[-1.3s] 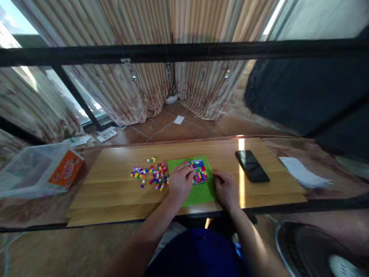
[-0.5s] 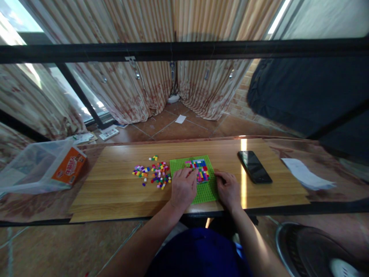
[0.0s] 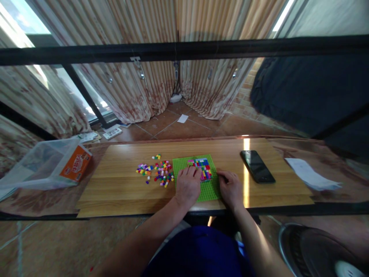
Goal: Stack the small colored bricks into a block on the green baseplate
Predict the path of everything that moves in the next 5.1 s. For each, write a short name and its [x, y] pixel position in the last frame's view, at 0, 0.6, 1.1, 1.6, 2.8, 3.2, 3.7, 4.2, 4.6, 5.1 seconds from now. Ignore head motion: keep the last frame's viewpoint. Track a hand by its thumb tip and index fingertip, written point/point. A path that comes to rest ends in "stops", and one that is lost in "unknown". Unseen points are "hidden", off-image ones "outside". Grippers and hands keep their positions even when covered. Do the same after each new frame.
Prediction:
small yellow brick: hidden hidden hidden hidden hidden hidden [150, 174] [172, 174] [192, 169] [194, 166]
left hand: [200, 176]/[201, 171] [165, 184]/[168, 176] [166, 186]/[166, 184] [166, 184]/[168, 182] [167, 177]/[170, 177] [163, 176]/[167, 174] [153, 174]/[154, 168] [174, 175]/[176, 173] [191, 171]/[197, 170] [194, 171]/[195, 165]

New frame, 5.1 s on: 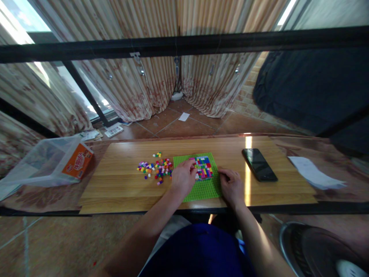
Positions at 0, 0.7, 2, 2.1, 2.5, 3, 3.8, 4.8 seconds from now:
left hand: [195, 169]/[196, 163] [192, 167]/[195, 161] [151, 170]/[153, 165] [148, 169]/[149, 163] [149, 168]/[152, 166] [153, 165]/[155, 162] [159, 166]/[159, 166] [157, 169]/[161, 169]

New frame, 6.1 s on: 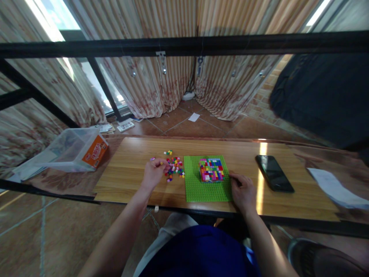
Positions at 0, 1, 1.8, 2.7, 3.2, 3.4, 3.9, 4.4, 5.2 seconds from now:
left hand: [168, 163]/[168, 165] [163, 160]/[166, 157] [170, 152]/[169, 154] [201, 166]/[202, 166] [201, 166]/[203, 167] [200, 168]/[202, 168] [196, 172]/[200, 163] [161, 159]/[165, 158] [189, 165]/[191, 166]

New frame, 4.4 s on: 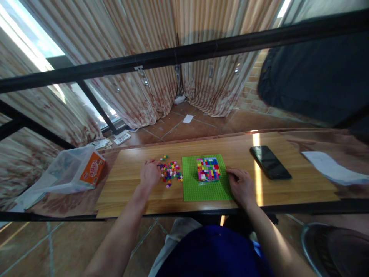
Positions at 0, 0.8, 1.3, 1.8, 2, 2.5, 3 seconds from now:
small magenta brick: hidden [186, 168] [200, 167] [201, 167] [200, 167] [199, 166] [200, 161]
left hand: [158, 167]/[162, 164] [185, 168]/[187, 169] [200, 168]/[200, 168] [200, 169]/[202, 169] [198, 170]/[201, 168] [197, 168]/[199, 167] [199, 164]/[198, 164]

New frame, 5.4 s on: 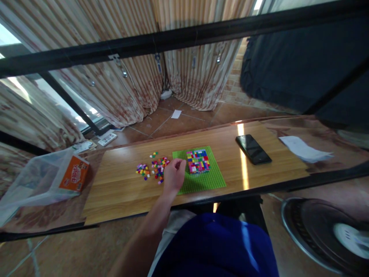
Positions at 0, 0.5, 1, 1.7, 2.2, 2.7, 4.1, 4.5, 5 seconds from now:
small purple brick: hidden [160, 181] [161, 178] [186, 165] [187, 165] [185, 165] [190, 161] stops
left hand: [184, 162]/[185, 165] [160, 184]/[160, 180] [162, 179]/[165, 178] [184, 166]/[187, 166] [185, 166]/[189, 164] [186, 165]/[185, 162] [190, 164]/[193, 161] stops

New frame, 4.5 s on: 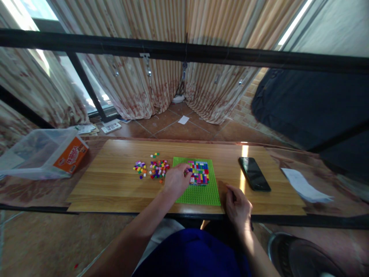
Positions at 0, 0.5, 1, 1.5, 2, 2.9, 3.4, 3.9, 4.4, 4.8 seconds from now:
small purple brick: [190, 170] [190, 169] [189, 168] [189, 169] [188, 168] [181, 168] [180, 171] [185, 173] [184, 171] [188, 172]
left hand: [190, 173]/[192, 170] [190, 172]/[190, 171] [189, 169]/[190, 170] [189, 170]/[189, 170] [188, 170]/[189, 170] [183, 167]/[183, 168] [183, 173]/[186, 169] [188, 172]/[185, 173] [187, 171]/[185, 169] [188, 174]/[191, 174]

